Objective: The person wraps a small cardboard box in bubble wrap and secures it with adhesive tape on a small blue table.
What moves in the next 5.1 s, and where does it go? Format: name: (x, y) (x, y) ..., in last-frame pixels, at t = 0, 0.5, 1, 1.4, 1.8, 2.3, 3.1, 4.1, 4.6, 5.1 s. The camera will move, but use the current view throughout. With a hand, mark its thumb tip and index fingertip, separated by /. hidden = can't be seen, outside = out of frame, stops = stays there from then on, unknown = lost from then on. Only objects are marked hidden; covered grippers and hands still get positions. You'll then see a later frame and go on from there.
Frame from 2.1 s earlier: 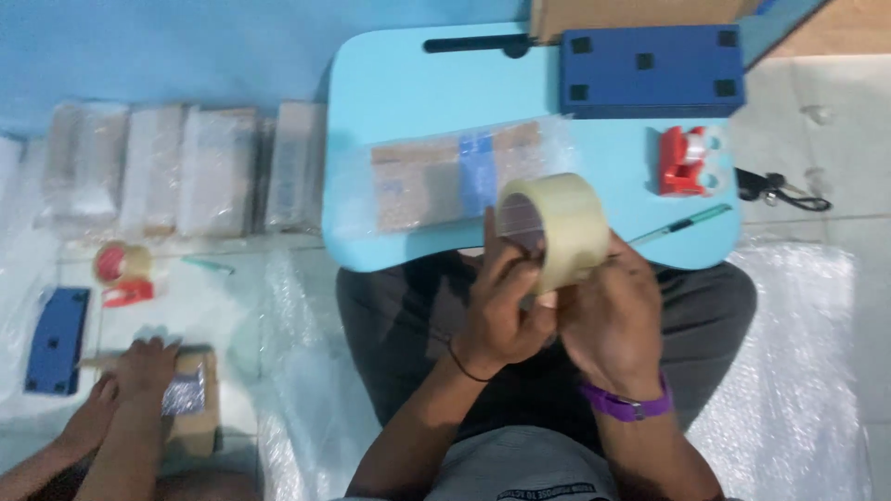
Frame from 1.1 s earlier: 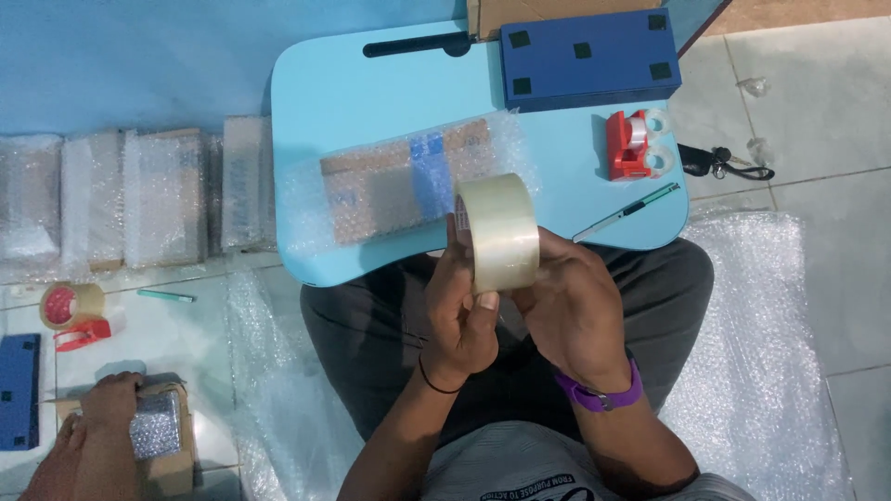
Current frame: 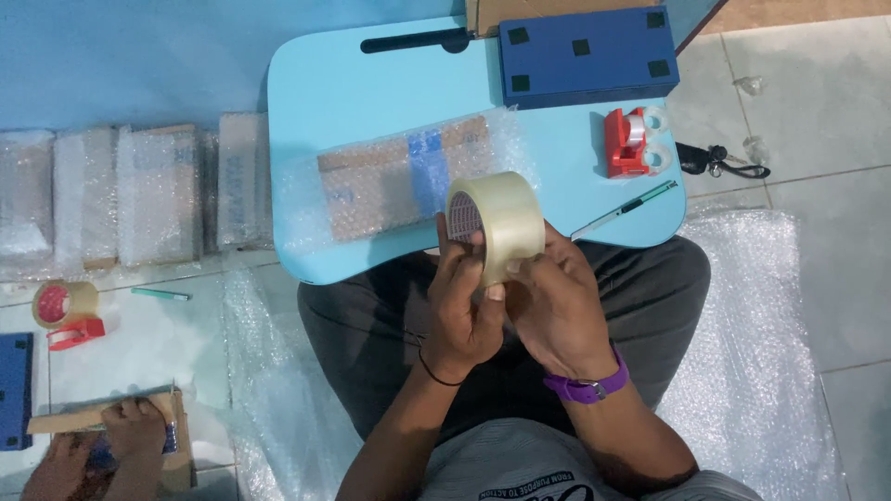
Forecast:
left hand: (495, 282)/(503, 239) (492, 283)/(499, 240) (491, 284)/(501, 242) (470, 272)/(485, 229) (467, 254)/(496, 241) (474, 251)/(495, 219) (468, 260)/(493, 273) (491, 269)/(492, 242) (500, 265)/(498, 258) (501, 280)/(479, 259)
right hand: (512, 267)/(488, 232) (520, 268)/(489, 230) (511, 271)/(483, 225) (511, 280)/(485, 217) (512, 280)/(501, 217) (502, 283)/(495, 224) (495, 282)/(488, 224) (517, 284)/(513, 221) (525, 278)/(521, 218) (526, 289)/(522, 228)

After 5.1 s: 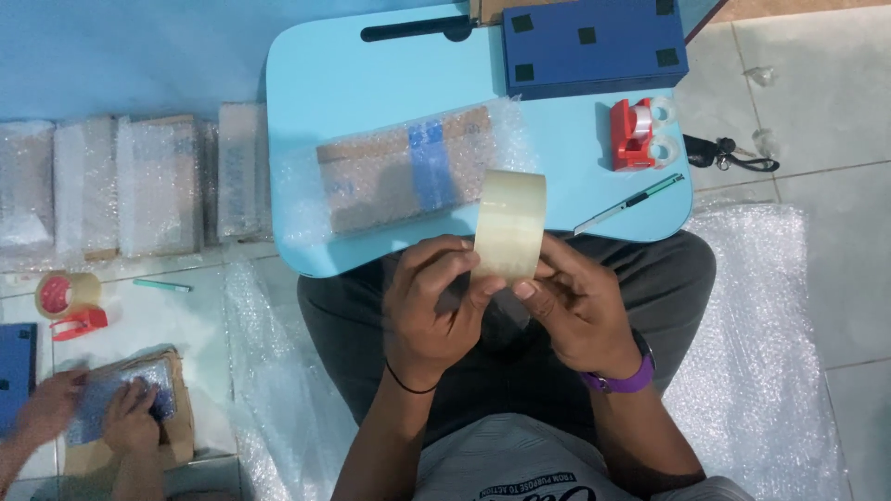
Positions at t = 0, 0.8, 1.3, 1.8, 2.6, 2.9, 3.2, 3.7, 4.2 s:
large clear packing tape roll: (510, 225) (507, 226) (506, 234) (503, 230) (514, 225) (504, 243) (506, 251) stops
left hand: (502, 276)/(479, 255) (502, 275)/(479, 258) (499, 284)/(476, 261) (500, 281)/(477, 260) (471, 250)/(467, 235) (476, 259)/(468, 245) (476, 271)/(475, 253) (481, 266)/(479, 259) (480, 271)/(482, 250)
right hand: (528, 285)/(524, 222) (528, 285)/(518, 230) (527, 288)/(519, 229) (525, 285)/(516, 230) (506, 282)/(508, 227) (500, 287)/(501, 238) stops

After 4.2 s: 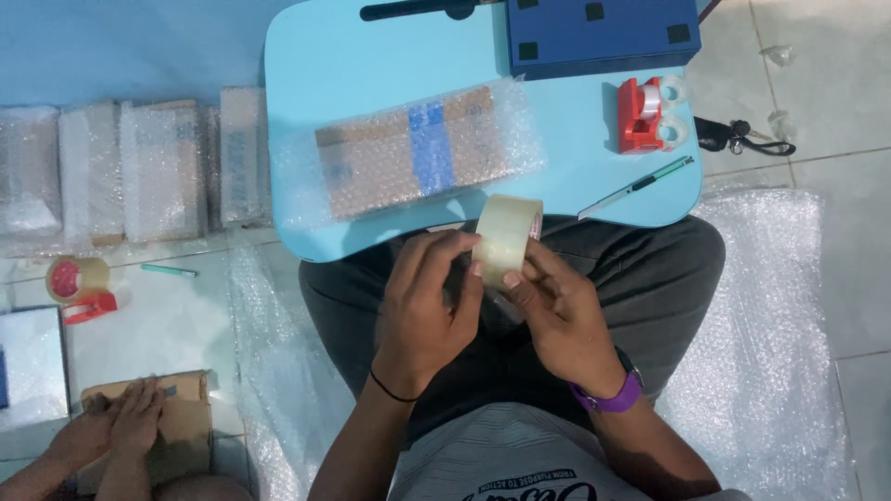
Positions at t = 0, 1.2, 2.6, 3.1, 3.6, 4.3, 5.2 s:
large clear packing tape roll: (508, 239) (500, 237) (481, 315) (650, 170) (620, 66) (596, 61) (570, 87)
left hand: (479, 262)/(481, 240) (484, 251)/(488, 237) (302, 232)/(325, 234) (163, 185)/(156, 192) (199, 178)/(167, 182) (226, 169)/(195, 177) (241, 168)/(208, 173)
right hand: (505, 277)/(506, 230) (500, 263)/(497, 225) (492, 339)/(493, 333) (652, 174)/(663, 158) (609, 57)/(631, 32) (573, 69)/(596, 26) (553, 78)/(582, 52)

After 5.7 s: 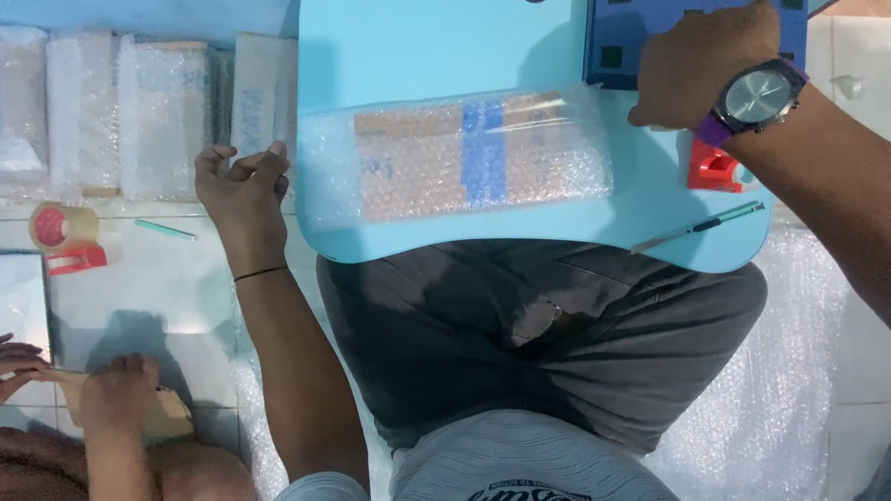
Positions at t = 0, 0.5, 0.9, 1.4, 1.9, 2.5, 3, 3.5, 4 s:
large clear packing tape roll: (668, 113) (671, 117) (666, 119) (663, 122) (675, 126) (689, 112) (690, 112) (709, 119) (710, 128)
left hand: (272, 150)/(231, 150) (276, 153)/(234, 155) (277, 152)/(234, 154) (281, 156)/(243, 156) (287, 160)/(256, 149) (477, 163)/(452, 102) (483, 165)/(453, 105) (541, 177)/(532, 78) (690, 135)/(707, 120)
right hand: (646, 105)/(691, 82) (637, 108)/(681, 77) (631, 116)/(681, 89) (629, 115)/(683, 95) (635, 119)/(685, 103) (661, 96)/(682, 73) (668, 99)/(691, 83) (700, 95)/(715, 81) (804, 150)/(832, 121)

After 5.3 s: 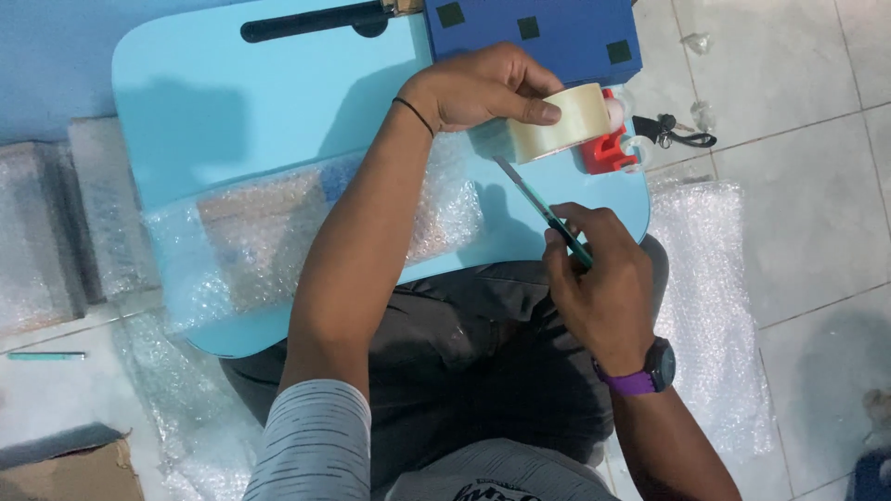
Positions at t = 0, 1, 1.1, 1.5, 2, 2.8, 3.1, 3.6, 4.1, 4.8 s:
large clear packing tape roll: (558, 122) (565, 122) (564, 118) (574, 97) (577, 107) (647, 238) (641, 226) (648, 228) stops
bubble-wrapped cardboard box with blue tape stripe: (315, 232) (315, 232) (315, 232) (315, 232) (315, 232) (315, 232) (315, 232) (315, 232) (339, 211) (328, 216)
green utility knife: (543, 210) (516, 174) (516, 179) (536, 220) (538, 187) stops
left hand: (552, 125)/(569, 106) (546, 129)/(570, 103) (548, 123)/(570, 98) (552, 106)/(573, 86) (555, 111)/(581, 90) (536, 70)/outside (240, 257)/(215, 200) (161, 340)/(143, 320) (246, 332)/(242, 307) (218, 290)/(248, 271)
right hand: (552, 240)/(556, 210) (517, 221)/(522, 196) (519, 228)/(524, 205) (543, 252)/(553, 229) (574, 223)/(604, 185) (685, 251)/(675, 221) (692, 229)/(665, 223) (597, 288)/(604, 249) (469, 211)/(497, 199) (481, 230)/(503, 247)

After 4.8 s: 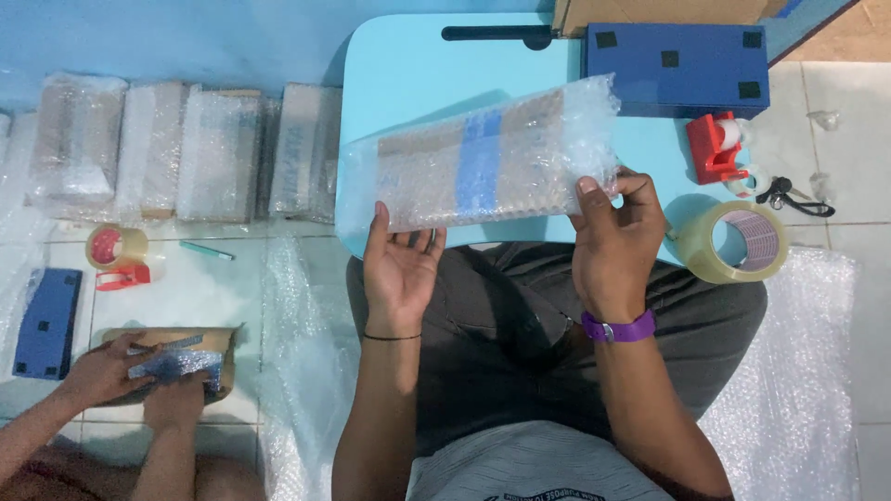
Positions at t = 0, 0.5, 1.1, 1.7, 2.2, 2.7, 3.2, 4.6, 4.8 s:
bubble-wrapped cardboard box with blue tape stripe: (473, 163) (454, 130) (410, 173) (409, 188) (403, 175) (617, 95) (764, 47) (551, 66) (550, 71)
left hand: (380, 204)/(394, 205) (356, 196)/(365, 183) (320, 219)/(329, 184) (299, 216)/(318, 173) (295, 229)/(308, 180) (479, 239)/(490, 200) (717, 100)/outside (480, 212)/(498, 183) (530, 215)/(500, 192)
right hand: (594, 179)/(609, 200) (619, 152)/(641, 164) (634, 139)/(617, 155) (639, 157)/(613, 181) (634, 242)/(600, 180) (862, 155)/(814, 72) (855, 120)/(813, 116) (617, 158)/(599, 178) (608, 165)/(594, 190)

